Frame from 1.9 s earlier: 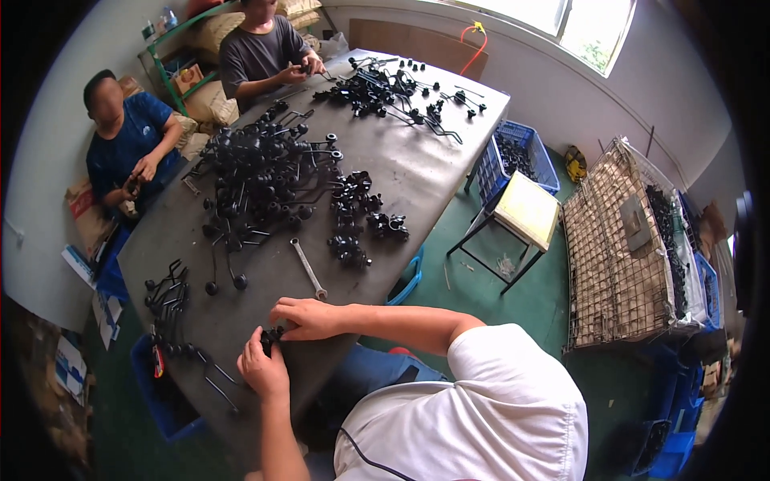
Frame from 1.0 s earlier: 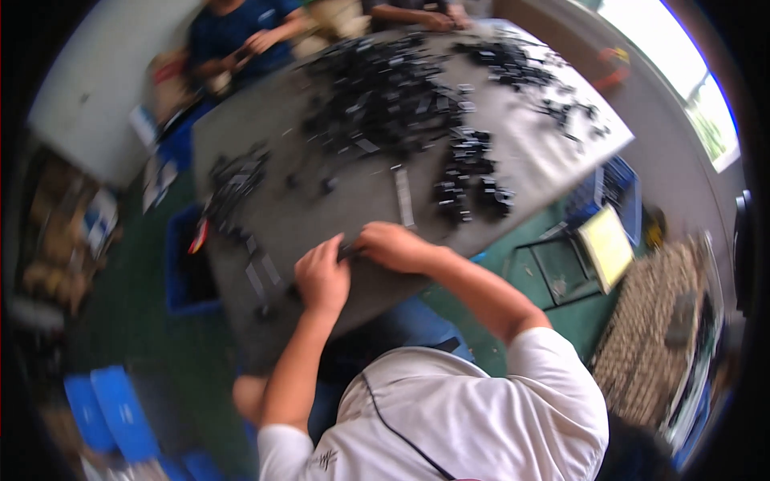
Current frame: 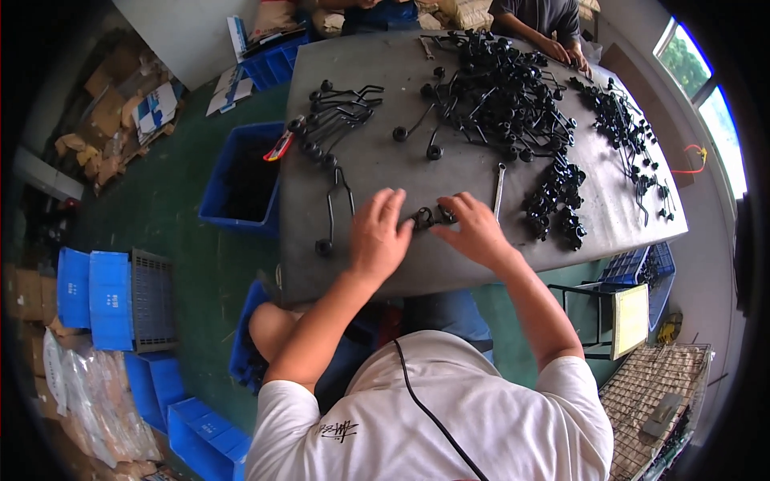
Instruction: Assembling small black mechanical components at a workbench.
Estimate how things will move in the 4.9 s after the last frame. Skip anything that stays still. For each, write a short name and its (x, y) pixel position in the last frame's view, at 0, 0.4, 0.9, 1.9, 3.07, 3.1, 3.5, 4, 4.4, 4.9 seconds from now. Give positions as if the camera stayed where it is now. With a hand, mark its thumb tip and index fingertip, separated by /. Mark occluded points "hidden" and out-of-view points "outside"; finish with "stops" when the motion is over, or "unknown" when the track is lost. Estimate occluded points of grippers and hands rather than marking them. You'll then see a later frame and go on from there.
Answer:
black clamp bracket with bolt: (426, 219) (420, 218) (410, 198) (393, 212) (389, 213) (389, 213) (388, 215) stops
black wire frame with two wheels: (340, 204) (346, 204) (388, 217) (391, 226) stops
small black clamp plate: hidden hidden hidden hidden hidden hidden hidden (448, 209) (448, 206) (406, 210)
left hand: (406, 222)/(401, 191) (327, 221)/(318, 207) (392, 242)/(375, 227) (385, 230)/(379, 211) (386, 230)/(377, 211) (386, 228)/(376, 211) (383, 228)/(372, 213) (384, 230)/(381, 197) (388, 235)/(382, 206) (387, 234)/(383, 204)
right hand: (442, 224)/(445, 199) (429, 227)/(425, 203) (424, 205)/(418, 188) (407, 214)/(395, 194) (405, 218)/(395, 196) (405, 217)/(395, 195) (401, 218)/(394, 197) (408, 228)/(397, 200) (443, 209)/(449, 200) (406, 210)/(406, 206)

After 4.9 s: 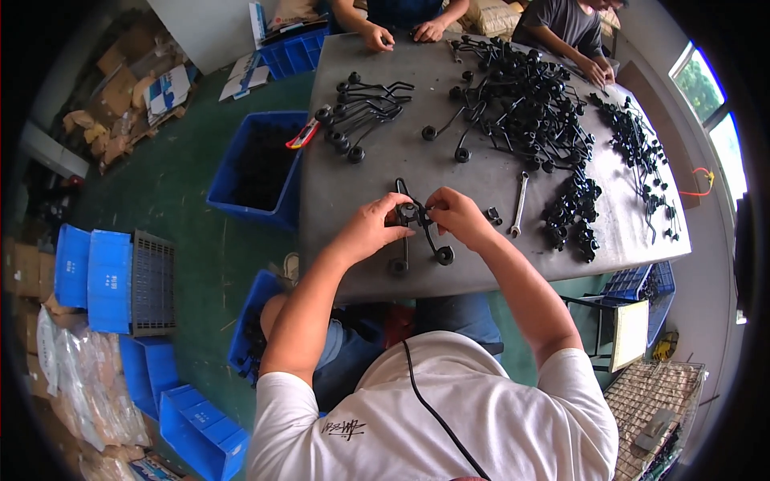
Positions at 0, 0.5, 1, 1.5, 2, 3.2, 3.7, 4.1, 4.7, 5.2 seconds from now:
black clamp bracket with bolt: (407, 213) (407, 217) (402, 208) (394, 207) (402, 212) (409, 217) (413, 220) (419, 223) (414, 222) (411, 217)
small black clamp plate: (492, 216) (492, 216) (492, 216) (448, 225) (442, 218) (427, 223) hidden hidden hidden hidden
left hand: (409, 233)/(407, 203) (409, 231)/(407, 202) (395, 224)/(376, 208) (388, 218)/(378, 218) (398, 222)/(391, 223) (404, 227)/(396, 228) (409, 230)/(400, 231) (412, 232)/(402, 233) (409, 231)/(400, 232) (405, 228)/(396, 229)
right hand: (429, 211)/(428, 206) (415, 215)/(418, 204) (443, 213)/(453, 197) (450, 232)/(445, 224) (436, 227)/(439, 210) (428, 230)/(428, 220) (430, 223)/(435, 223) (443, 210)/(445, 229) (436, 218)/(437, 235) (442, 209)/(437, 239)

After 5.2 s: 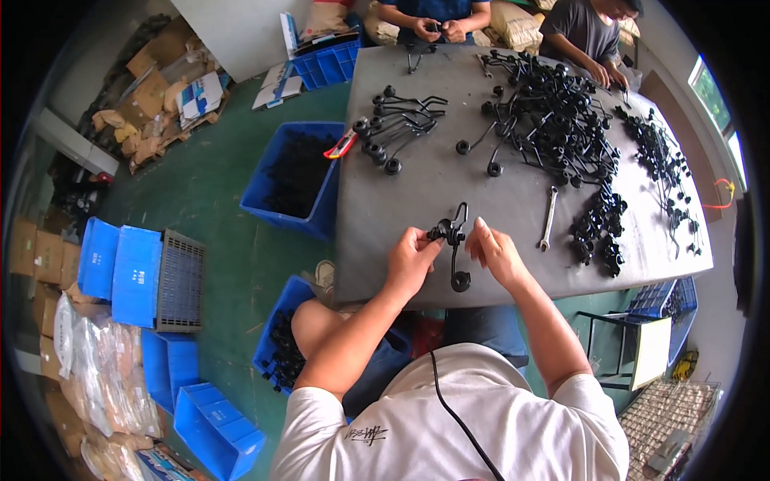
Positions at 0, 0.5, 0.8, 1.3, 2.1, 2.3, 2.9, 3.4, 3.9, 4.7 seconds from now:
black clamp bracket with bolt: (446, 230) (445, 232) (444, 232) (445, 224) (448, 225) (446, 225) (444, 223) (406, 220) (253, 337) hidden
black wire frame with two wheels: (452, 244) (451, 247) (451, 244) (447, 237) (451, 238) (450, 237) (449, 236) (411, 233) (260, 343) hidden
silver combination wrench: (549, 218) (549, 218) (549, 218) (551, 215) (494, 264) (499, 229) (488, 257) (517, 194) (524, 234) (518, 234)
left hand: (441, 240)/(432, 241) (439, 244)/(429, 243) (439, 242)/(428, 237) (439, 242)/(425, 231) (440, 246)/(425, 229) (440, 247)/(427, 230) (439, 245)/(427, 230) (399, 238)/(382, 225) (259, 348)/(248, 349) (330, 268)/(321, 251)
right hand: (476, 222)/(471, 251) (460, 240)/(467, 246) (461, 229)/(455, 248) (549, 224)/(560, 213) (485, 255)/(486, 248) (485, 231)/(485, 228) (476, 252)/(479, 245) (511, 186)/(507, 201) (522, 228)/(534, 228) (406, 135)/(401, 113)

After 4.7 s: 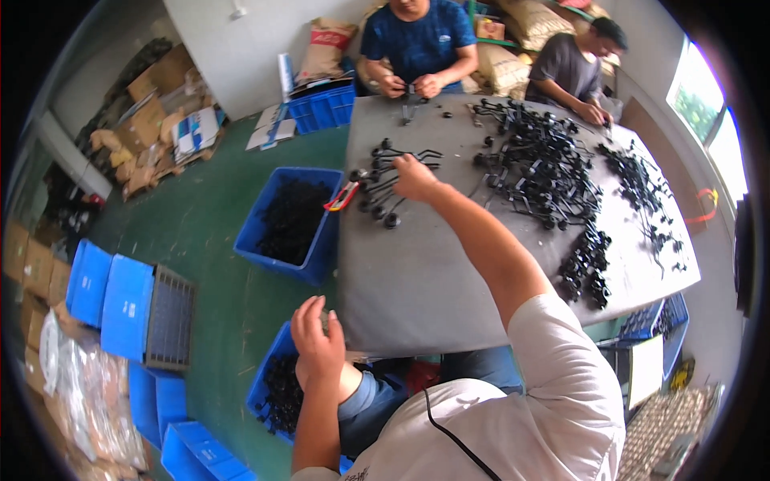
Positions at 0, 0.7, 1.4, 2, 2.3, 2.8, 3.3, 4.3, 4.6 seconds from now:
silver combination wrench: (507, 276) (502, 276) (503, 273) (548, 265) stops
black wire frame with two wheels: (395, 180) (426, 284) (395, 273) (395, 273) (395, 273) (395, 273) (395, 273) (428, 284) (426, 284)
black clamp bracket with bolt: hidden (565, 285) (461, 297) (454, 286) (457, 285) (469, 280) (460, 283) (438, 273) (433, 273)
left hand: (330, 316)/(321, 300) (426, 299)/(419, 274) (448, 311)/(458, 281) (448, 293)/(451, 270) (448, 291)/(452, 269) (460, 286)/(465, 265) (452, 291)/(452, 259) (414, 270)/(407, 268) (423, 272)/(417, 276)
right hand: (398, 185)/(394, 163) (557, 288)/(577, 276) (476, 288)/(477, 278) (469, 293)/(472, 287) (471, 292)/(475, 284) (482, 289)/(483, 272) (486, 286)/(493, 259) (453, 277)/(440, 256) (445, 278)/(431, 258)

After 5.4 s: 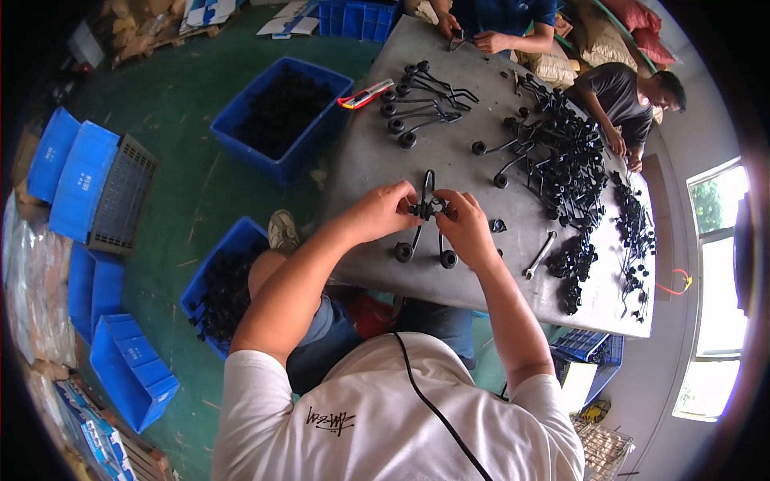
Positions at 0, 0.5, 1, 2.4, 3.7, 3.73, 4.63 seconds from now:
small black clamp plate: (497, 225) (497, 225) (497, 225) (442, 210) hidden hidden hidden
small black clamp plate: (498, 254) (498, 254) (498, 254) (498, 254) (479, 252) (479, 251) (452, 220)
left hand: (413, 220)/(410, 199) (412, 221)/(415, 196) (415, 225)/(428, 196) (417, 226)/(429, 197) (412, 211)/(399, 195) (409, 210)/(397, 194) (421, 217)/(409, 220)
right hand: (438, 217)/(436, 193) (432, 215)/(435, 194) (435, 224)/(442, 203) (438, 212)/(438, 206) (481, 247)/(482, 244) (479, 245)/(477, 245) (440, 228)/(445, 212)

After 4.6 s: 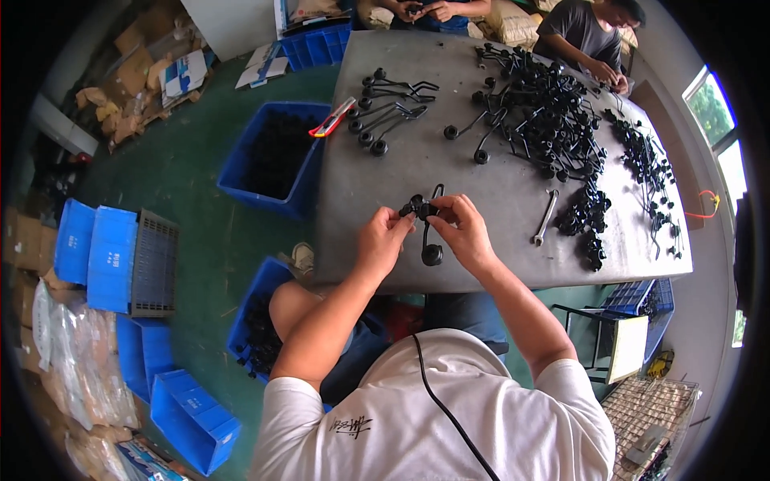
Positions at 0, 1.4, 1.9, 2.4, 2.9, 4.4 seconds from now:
silver combination wrench: (545, 218) (545, 218) (545, 218) (545, 218) (545, 218) (483, 242)
black wire frame with two wheels: (425, 222) (423, 228) (431, 232) (435, 235) (436, 236) (426, 222)
black clamp bracket with bolt: (417, 207) (417, 215) (425, 217) (429, 218) (430, 219) (421, 211)
left hand: (413, 216)/(404, 221) (404, 220)/(398, 224) (415, 223)/(409, 228) (419, 225)/(411, 230) (424, 229)/(413, 228) (418, 226)/(399, 208)
right hand: (432, 221)/(434, 204) (430, 233)/(434, 221) (441, 229)/(444, 223) (447, 220)/(449, 239) (453, 216)/(456, 235) (470, 233)/(473, 230)

